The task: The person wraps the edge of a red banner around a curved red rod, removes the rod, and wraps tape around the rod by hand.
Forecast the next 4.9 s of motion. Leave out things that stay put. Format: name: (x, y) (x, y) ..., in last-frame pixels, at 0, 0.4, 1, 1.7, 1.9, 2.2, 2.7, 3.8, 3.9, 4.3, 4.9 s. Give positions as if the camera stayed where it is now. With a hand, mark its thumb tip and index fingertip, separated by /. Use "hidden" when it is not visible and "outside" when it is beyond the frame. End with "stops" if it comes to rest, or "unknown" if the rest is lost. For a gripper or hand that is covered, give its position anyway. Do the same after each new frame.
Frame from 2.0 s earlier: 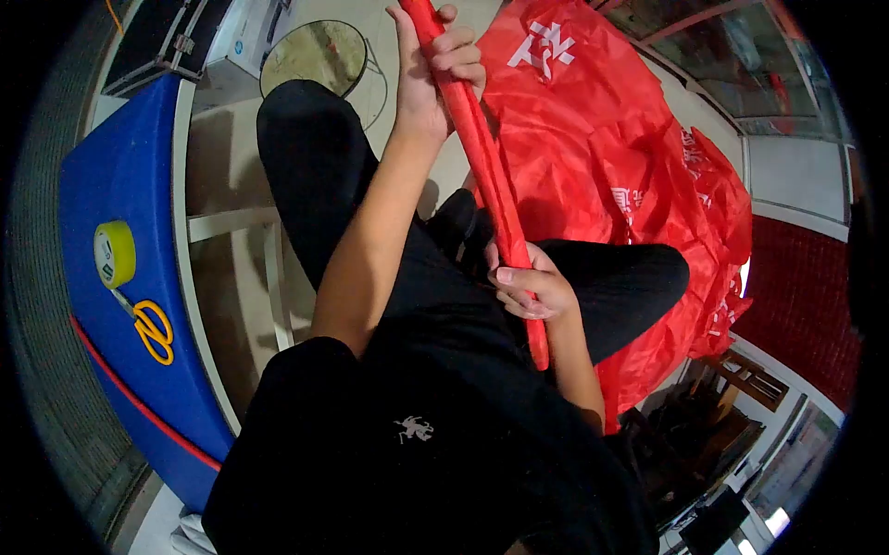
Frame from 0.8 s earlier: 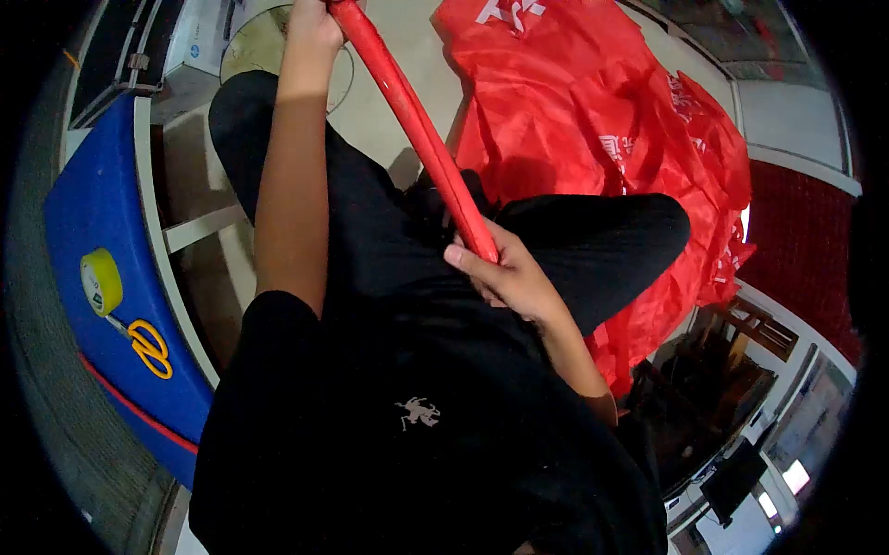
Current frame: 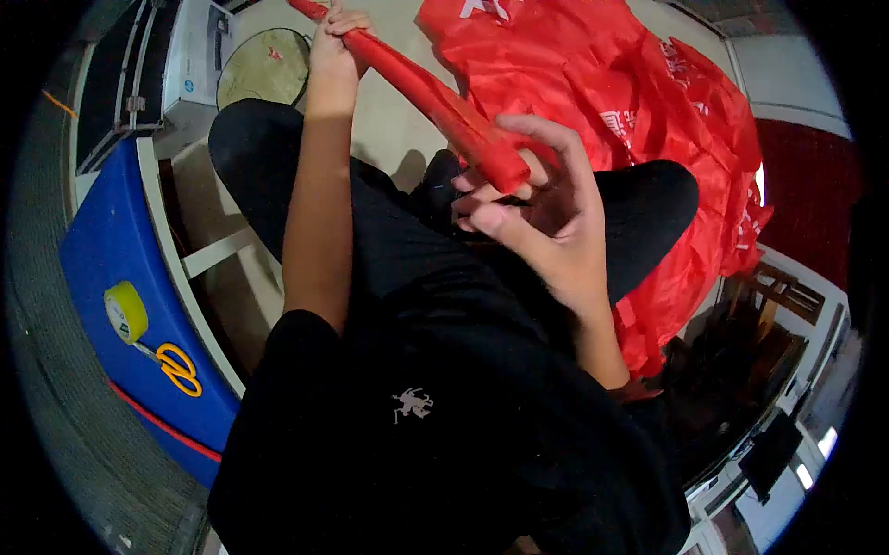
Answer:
red fabric-wrapped rod: (378, 55) (395, 58) (423, 56) (408, 52) (408, 50) (408, 59) (409, 51) (394, 59) (394, 61) (381, 62) (375, 65)
left hand: outside/(328, 22) (348, 1)/(341, 23) (376, 11)/(368, 27) (324, 2)/(334, 21) (322, 1)/(331, 21) (334, 1)/(339, 19) (335, 5)/(340, 19) outside/(309, 9) outside/(306, 10) outside/(290, 6) outside/(282, 13)
right hand: (476, 213)/(507, 118) (495, 188)/(524, 127) (529, 173)/(560, 150) (562, 173)/(576, 154) (570, 174)/(589, 157) (593, 207)/(577, 170) (574, 200)/(578, 162) (548, 220)/(542, 182) (545, 215)/(541, 179) (549, 209)/(511, 179) (555, 201)/(509, 179)

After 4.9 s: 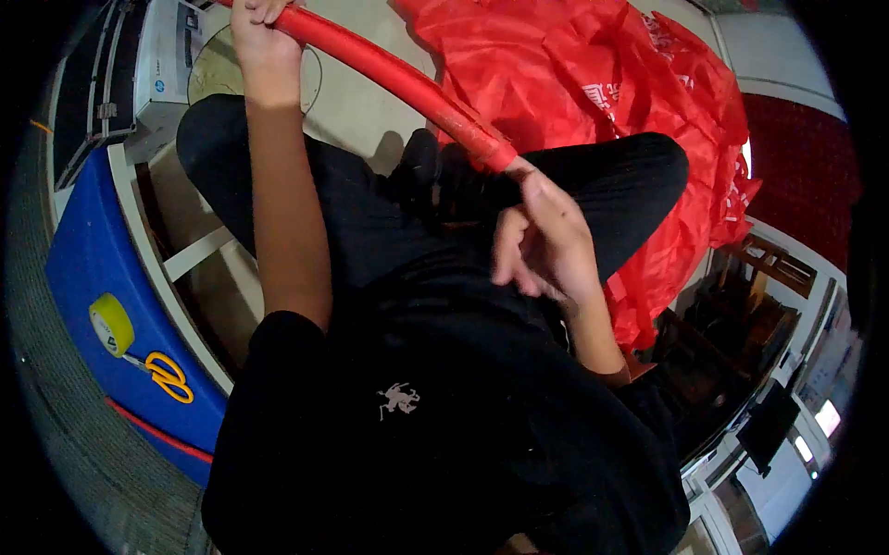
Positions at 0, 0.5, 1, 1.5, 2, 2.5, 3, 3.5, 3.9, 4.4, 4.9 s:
red fabric-wrapped rod: (339, 43) (352, 43) (353, 45) (325, 48) (316, 55) (318, 47) (319, 32) (290, 42) (318, 1) (342, 28) (352, 18)
left hand: outside/(243, 1) outside/(246, 6) outside/(248, 2) outside/(227, 2) outside/(222, 5) outside/(232, 0) outside outside outside outside/(326, 4) outside
right hand: (539, 176)/(488, 155) (517, 197)/(510, 166) (506, 189)/(490, 170) (489, 215)/(470, 167) (519, 179)/(456, 162) (502, 171)/(460, 181) (503, 174)/(498, 150) (503, 153)/(444, 155) (529, 120)/(509, 122) (547, 141)/(480, 148) (499, 183)/(500, 151)

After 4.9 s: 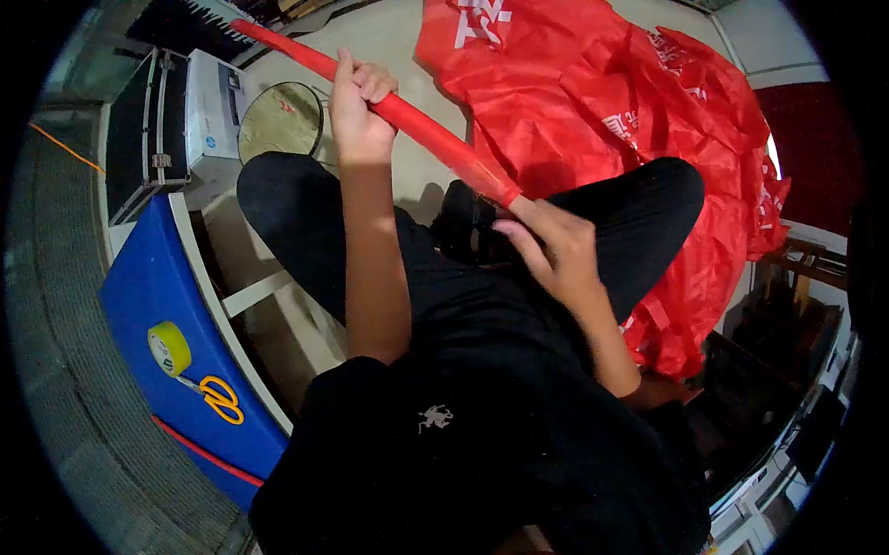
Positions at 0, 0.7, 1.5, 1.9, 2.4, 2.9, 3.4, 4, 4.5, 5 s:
red fabric-wrapped rod: (372, 97) (315, 21) outside outside outside (616, 21) (640, 69) (559, 121) (520, 120) (575, 135)
left hand: (333, 48)/(353, 65) outside/(339, 19) outside outside (604, 66)/(609, 25) (596, 92)/(581, 67) (609, 137)/(615, 114) (573, 212)/(542, 180) (560, 208)/(520, 175) (562, 211)/(519, 168)
right hand: (507, 225)/(507, 197) (488, 187)/(500, 170) unknown

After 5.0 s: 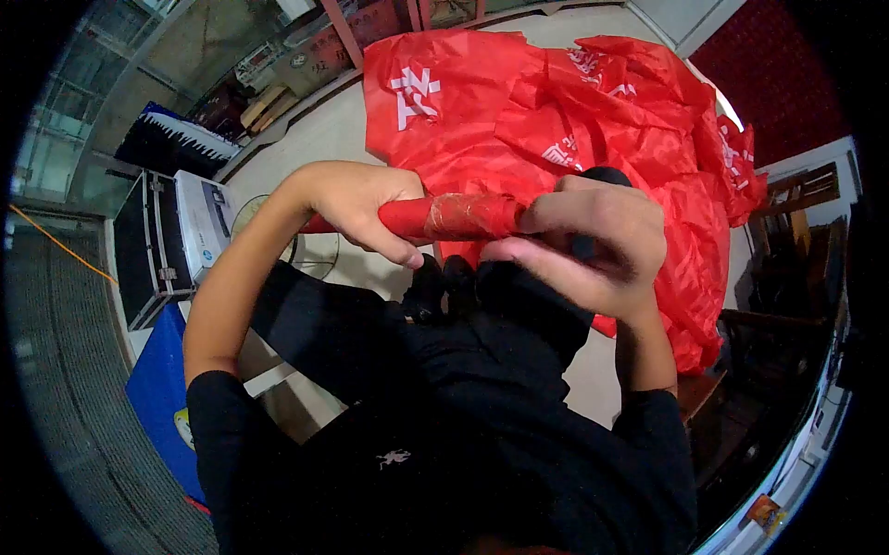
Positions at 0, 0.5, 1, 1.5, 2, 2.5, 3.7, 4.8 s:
red fabric-wrapped rod: (372, 218) (381, 190) (362, 177) (358, 183) (357, 190) (330, 192) (359, 213) (354, 198)
left hand: (414, 266)/(378, 245) (420, 213)/(419, 202) (404, 182)/(417, 155) (400, 183)/(412, 164) (397, 185)/(407, 165) (390, 195)/(403, 177) (402, 230)/(402, 214) (405, 203)/(412, 179)
right hand: (498, 255)/(526, 217) (532, 221)/(544, 190) (561, 213)/(534, 193) (538, 218)/(525, 213) (541, 212)/(509, 205) (541, 222)/(494, 226) (521, 224)/(492, 222) (530, 206)/(485, 217)

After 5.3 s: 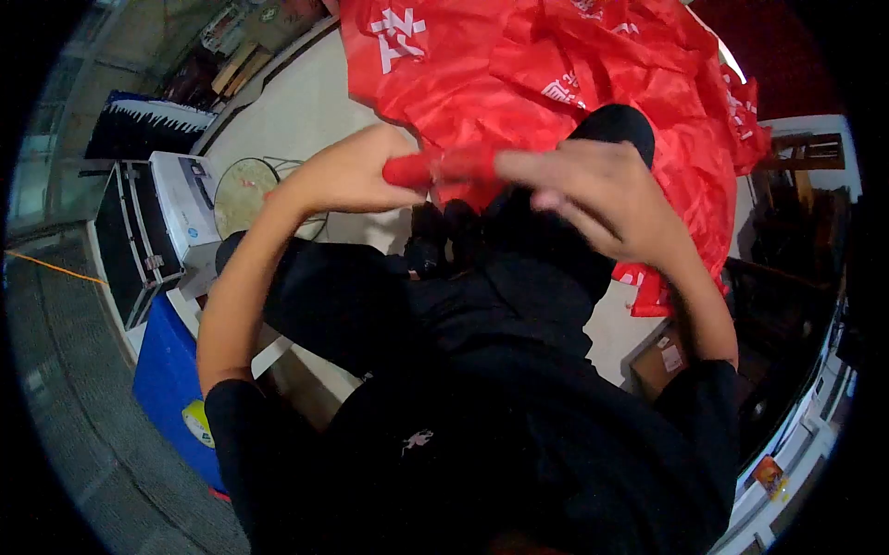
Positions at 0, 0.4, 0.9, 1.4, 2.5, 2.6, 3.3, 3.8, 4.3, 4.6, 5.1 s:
red fabric-wrapped rod: (386, 172) (336, 145) (334, 150) (342, 160) (335, 150) (337, 151) (340, 158) (351, 160) (338, 173) (326, 165) (358, 207)
left hand: (407, 202)/(404, 192) (392, 154)/(400, 128) (397, 156)/(399, 129) (403, 181)/(400, 164) (392, 147)/(403, 124) (391, 152)/(402, 129) (408, 156)/(400, 141) (419, 145)/(406, 140) (406, 157)/(403, 145) (385, 156)/(394, 135) (415, 229)/(379, 221)
right hand: (534, 217)/(491, 195) (543, 159)/(496, 167) (554, 141)/(498, 161) (536, 178)/(494, 167) (543, 177)/(490, 184) (534, 182)/(485, 189) (552, 169)/(504, 177) (542, 184)/(510, 175) (539, 168)/(500, 180) (534, 175)/(494, 190) (527, 171)/(498, 161)

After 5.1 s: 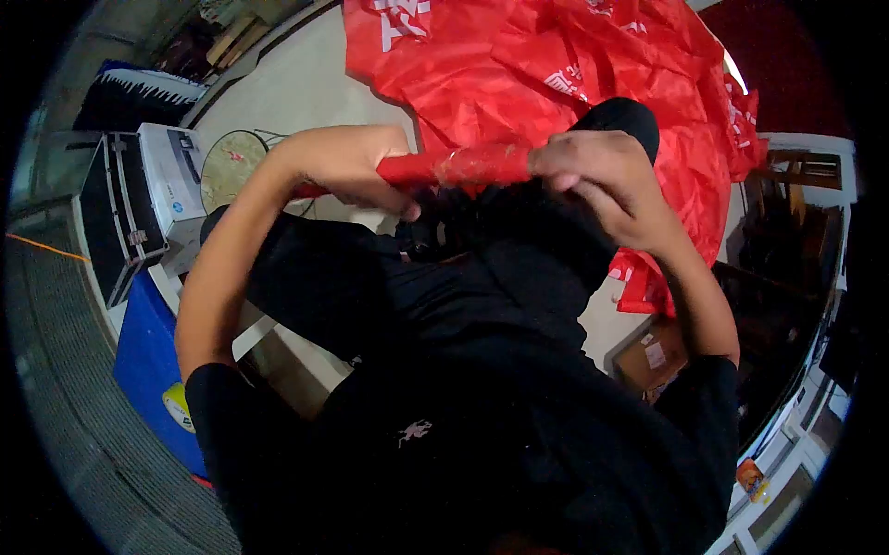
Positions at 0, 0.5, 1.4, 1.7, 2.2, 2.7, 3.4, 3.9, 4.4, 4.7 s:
red fabric-wrapped rod: (364, 175) (356, 110) (389, 141) (384, 133) (371, 132) (336, 147) (351, 142) (384, 165) (410, 168) (415, 167)
left hand: (422, 204)/(382, 194) (409, 112)/(421, 73) (440, 179)/(396, 162) (437, 158)/(394, 151) (443, 146)/(442, 127) (449, 148)/(454, 132) (370, 174)/(331, 183) (388, 180)/(362, 171) (380, 225)/(389, 240) (396, 226)/(403, 225)
right hand: (556, 147)/(523, 135) (595, 110)/(545, 123) (566, 141)/(542, 120) (556, 133)/(533, 113) (708, 55)/outside (440, 123)/(455, 58) (578, 61)/(568, 45) (488, 156)/(486, 128) (472, 90)/(464, 74) (450, 159)/(431, 106)

